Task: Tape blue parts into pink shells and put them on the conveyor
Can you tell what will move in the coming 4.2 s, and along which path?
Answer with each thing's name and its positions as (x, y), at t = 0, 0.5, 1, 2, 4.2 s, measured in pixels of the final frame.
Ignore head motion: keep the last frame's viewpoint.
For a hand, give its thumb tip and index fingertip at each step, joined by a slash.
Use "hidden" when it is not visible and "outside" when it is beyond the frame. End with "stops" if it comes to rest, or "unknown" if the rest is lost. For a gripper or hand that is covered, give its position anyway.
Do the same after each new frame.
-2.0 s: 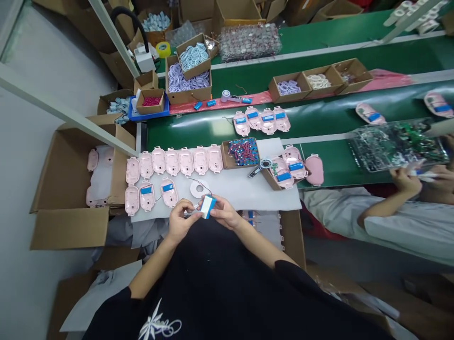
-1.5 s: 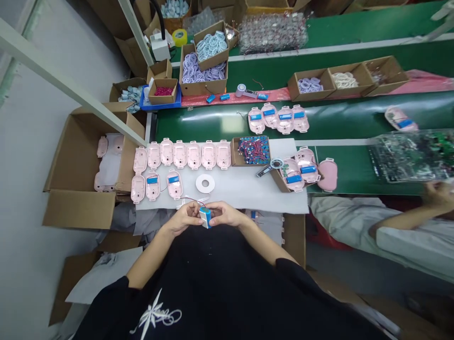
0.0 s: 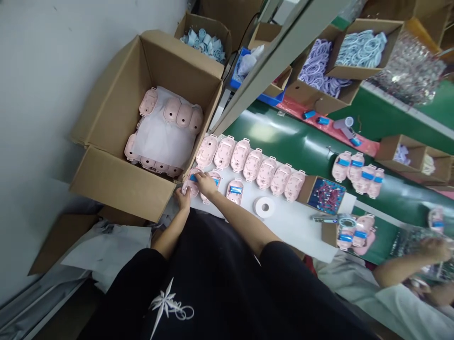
pink plastic shell: (191, 184) (192, 184) (194, 180) (203, 183) (325, 130)
pink shell with blue part: (212, 182) (212, 182) (212, 182) (217, 186) (343, 141)
pink shell with blue part: (235, 193) (235, 193) (235, 191) (318, 174) (357, 151)
blue battery pack: (194, 178) (192, 176) (197, 175) (206, 179) (331, 125)
left hand: (188, 187)/(183, 189) (190, 190)/(186, 185) (198, 189)/(191, 189) (210, 194)/(204, 193) (295, 193)/(294, 188)
right hand: (197, 182)/(194, 177) (196, 180)/(192, 176) (231, 195)/(228, 197) (315, 188)/(315, 192) (307, 245)/(295, 244)

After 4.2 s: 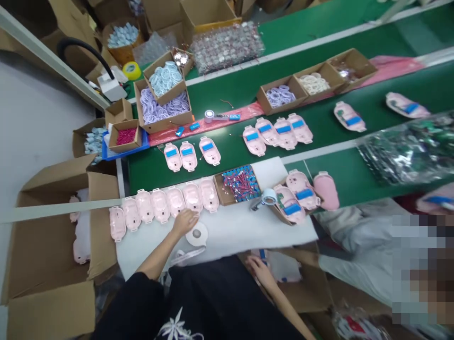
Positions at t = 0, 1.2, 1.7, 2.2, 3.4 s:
white tape roll: (196, 233) (147, 246) hidden hidden (146, 265)
blue battery pack: hidden hidden hidden (227, 180) (163, 290)
left hand: (198, 217)/(199, 211) (160, 254)/(150, 244) unknown
right hand: (245, 260)/(241, 262) (209, 231)/(208, 228) (226, 179)/(225, 175) (224, 180)/(225, 174) (156, 297)/(157, 269)

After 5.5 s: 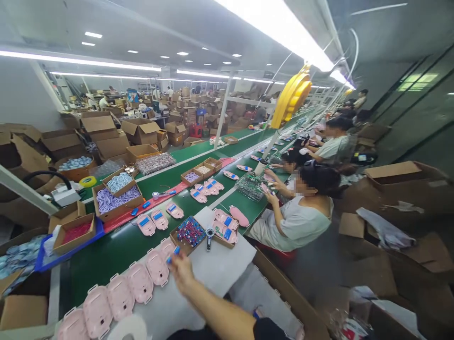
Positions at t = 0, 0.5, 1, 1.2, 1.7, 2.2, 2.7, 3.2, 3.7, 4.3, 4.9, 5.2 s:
white tape roll: hidden hidden outside outside outside outside outside outside (123, 335) outside stops
blue battery pack: (173, 255) (172, 268) (167, 258) stops
blue battery pack: hidden hidden hidden hidden hidden hidden hidden hidden hidden (149, 300) (138, 314) (141, 309)

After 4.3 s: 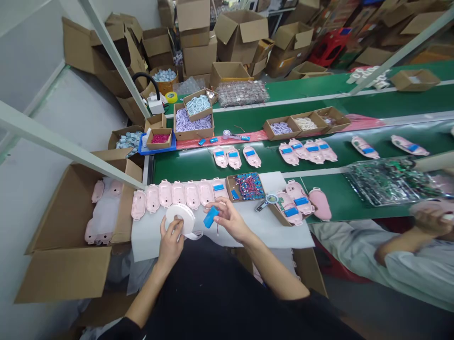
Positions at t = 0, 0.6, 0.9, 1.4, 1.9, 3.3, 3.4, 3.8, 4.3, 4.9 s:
white tape roll: (179, 220) (178, 218) (178, 218) (164, 230) (160, 230) (156, 228) (170, 222) (185, 221) (186, 223) (184, 225)
blue battery pack: (211, 217) (197, 216) (198, 214) (206, 190) stops
blue battery pack: hidden hidden hidden hidden hidden hidden hidden (223, 202) (207, 211) (201, 217)
left hand: (179, 232)/(185, 221) (179, 229)/(183, 218) (187, 226)/(184, 216) (174, 237)/(169, 229) (169, 238)/(165, 230) (173, 236)/(167, 229) (179, 232)/(175, 226) (185, 234)/(189, 224) (185, 238)/(190, 224) (180, 239)/(189, 227)
right hand: (213, 218)/(216, 203) (193, 225)/(192, 208) (196, 212)/(198, 206) (210, 193)/(204, 190) (207, 191)/(202, 190) (233, 193)/(233, 188) (234, 192)/(234, 187) (226, 203)/(225, 197) (207, 214)/(205, 206) (200, 220)/(199, 214)

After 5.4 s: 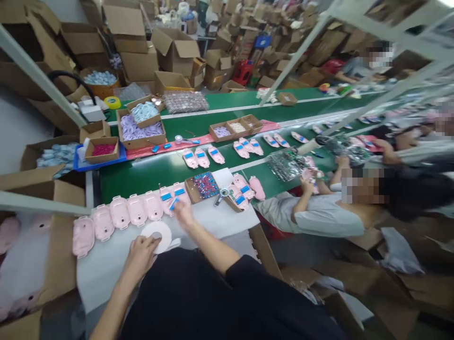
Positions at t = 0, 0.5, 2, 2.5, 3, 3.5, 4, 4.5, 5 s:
white tape roll: (156, 236) (124, 254) hidden (103, 256) (123, 247) (135, 239) (146, 247) (139, 249) (109, 269)
blue battery pack: (174, 203) (161, 197) (153, 202) stops
blue battery pack: hidden hidden hidden hidden (194, 183) (175, 209) (164, 235) (150, 235) (137, 201)
left hand: (155, 251)/(163, 241) (133, 263)/(130, 253) unknown
right hand: (175, 199)/(177, 199) (161, 201)/(159, 195) (173, 214)/(171, 216) (197, 183)/(198, 180) (197, 185)/(195, 183) (177, 203)/(177, 205) (160, 240)/(151, 227) (148, 241)/(150, 235) (135, 204)/(140, 200)

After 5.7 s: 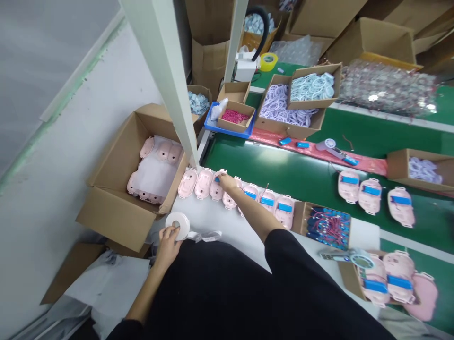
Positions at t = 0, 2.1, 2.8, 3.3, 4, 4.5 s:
white tape roll: (177, 226) (231, 199) hidden hidden (240, 238) (248, 247)
blue battery pack: (219, 179) (232, 186) stops
blue battery pack: hidden hidden hidden hidden (306, 240) (286, 261)
left hand: (179, 238)/(180, 229) (229, 215)/(230, 201) unknown
right hand: (220, 183)/(218, 179) (256, 248)/(244, 256) (341, 210)/(337, 207) (327, 208)/(323, 201) (320, 240)/(308, 228) (283, 268)/(276, 247)

